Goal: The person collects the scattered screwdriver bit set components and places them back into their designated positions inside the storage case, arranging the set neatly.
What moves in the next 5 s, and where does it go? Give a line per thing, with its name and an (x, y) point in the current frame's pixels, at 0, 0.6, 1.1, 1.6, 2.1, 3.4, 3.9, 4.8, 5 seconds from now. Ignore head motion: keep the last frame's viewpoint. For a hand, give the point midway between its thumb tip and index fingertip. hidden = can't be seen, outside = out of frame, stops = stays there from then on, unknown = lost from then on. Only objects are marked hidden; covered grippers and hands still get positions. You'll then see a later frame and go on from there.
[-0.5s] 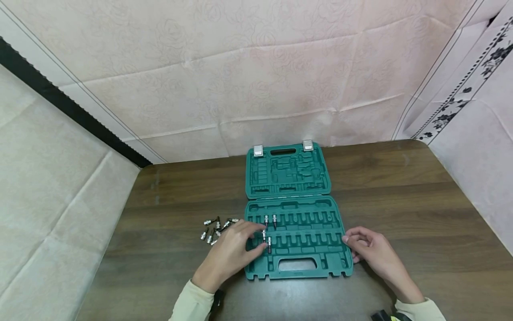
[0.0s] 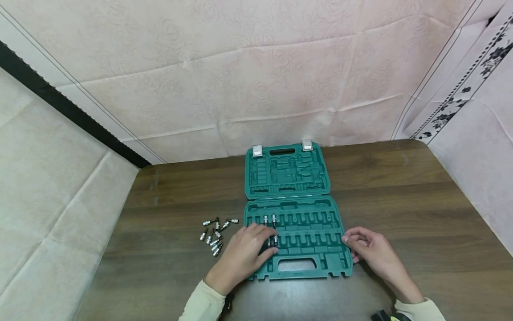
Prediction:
silver socket bit with dark tip: (233, 220) (233, 220) (233, 220) (233, 220) (233, 220) (238, 222) (241, 226) (250, 216) (258, 219)
left hand: (277, 242) (278, 244) (279, 245) (276, 242) (234, 216) (236, 224) (240, 227) (251, 219) (259, 220)

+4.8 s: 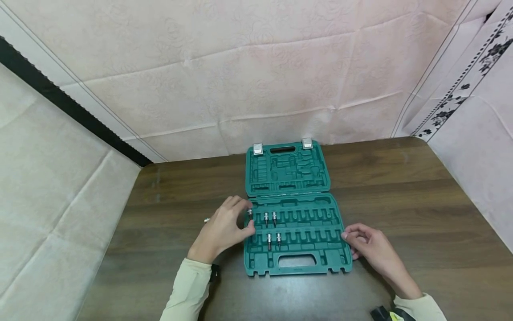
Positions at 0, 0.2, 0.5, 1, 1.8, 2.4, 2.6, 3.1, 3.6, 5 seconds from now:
silver socket bit with dark tip: (250, 213) (258, 216) (268, 218) (279, 216) stops
silver socket bit with dark tip: (218, 248) (218, 248) (218, 248) (218, 248) (218, 248) (218, 248) (218, 248) hidden hidden (234, 246)
left hand: (251, 216) (259, 217) (270, 220) (279, 218) (283, 218) (283, 219) (281, 217) (245, 216) (221, 239) (234, 251)

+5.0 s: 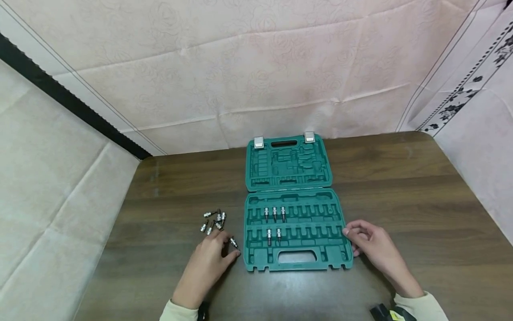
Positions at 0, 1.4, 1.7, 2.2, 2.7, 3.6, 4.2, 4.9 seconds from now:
silver socket bit with dark tip: (233, 243) (235, 241) (241, 236) (256, 233) (272, 232) (289, 234) stops
left hand: (233, 247) (233, 243) (240, 237) (256, 234) (272, 233) (289, 236) (289, 238) (237, 227)

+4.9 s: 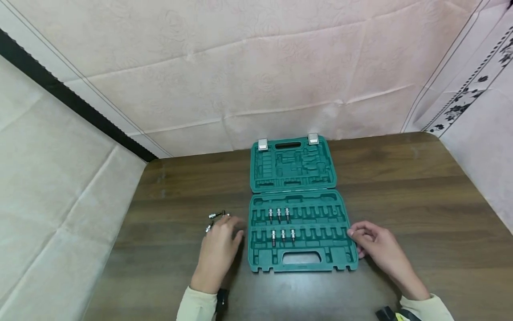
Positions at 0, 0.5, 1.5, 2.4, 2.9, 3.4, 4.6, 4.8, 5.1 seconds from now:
silver socket bit with dark tip: hidden hidden (226, 240) (228, 240) (235, 239) (254, 235) (305, 232) (310, 233) (314, 235)
left hand: (241, 228) (221, 239) (228, 244) (228, 242) (235, 240) (254, 237) (304, 234) (310, 234) (314, 236)

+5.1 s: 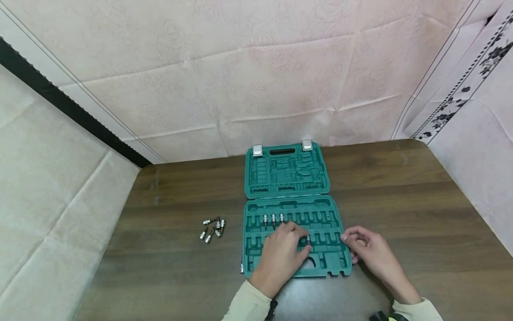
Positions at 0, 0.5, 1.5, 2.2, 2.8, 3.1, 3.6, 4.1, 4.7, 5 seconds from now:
silver socket bit with dark tip: (222, 225) (222, 225) hidden (226, 226) (230, 225) (231, 229) (232, 231) (243, 224) (258, 218) (264, 217)
left hand: (308, 241) (308, 243) (232, 223) (222, 226) (228, 227) (231, 231) (232, 231) (243, 225) (258, 219) (265, 218)

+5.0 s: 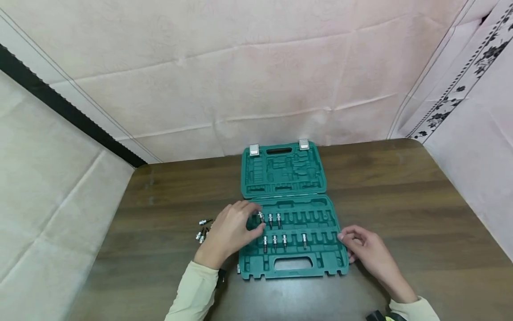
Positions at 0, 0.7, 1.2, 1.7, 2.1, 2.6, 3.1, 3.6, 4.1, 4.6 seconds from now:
silver socket bit with dark tip: (261, 217) (270, 214) (276, 210) (287, 211) (293, 216) stops
left hand: (262, 218) (270, 215) (277, 210) (286, 211) (293, 216) (296, 218) (296, 220) (296, 221) (296, 218) (263, 210)

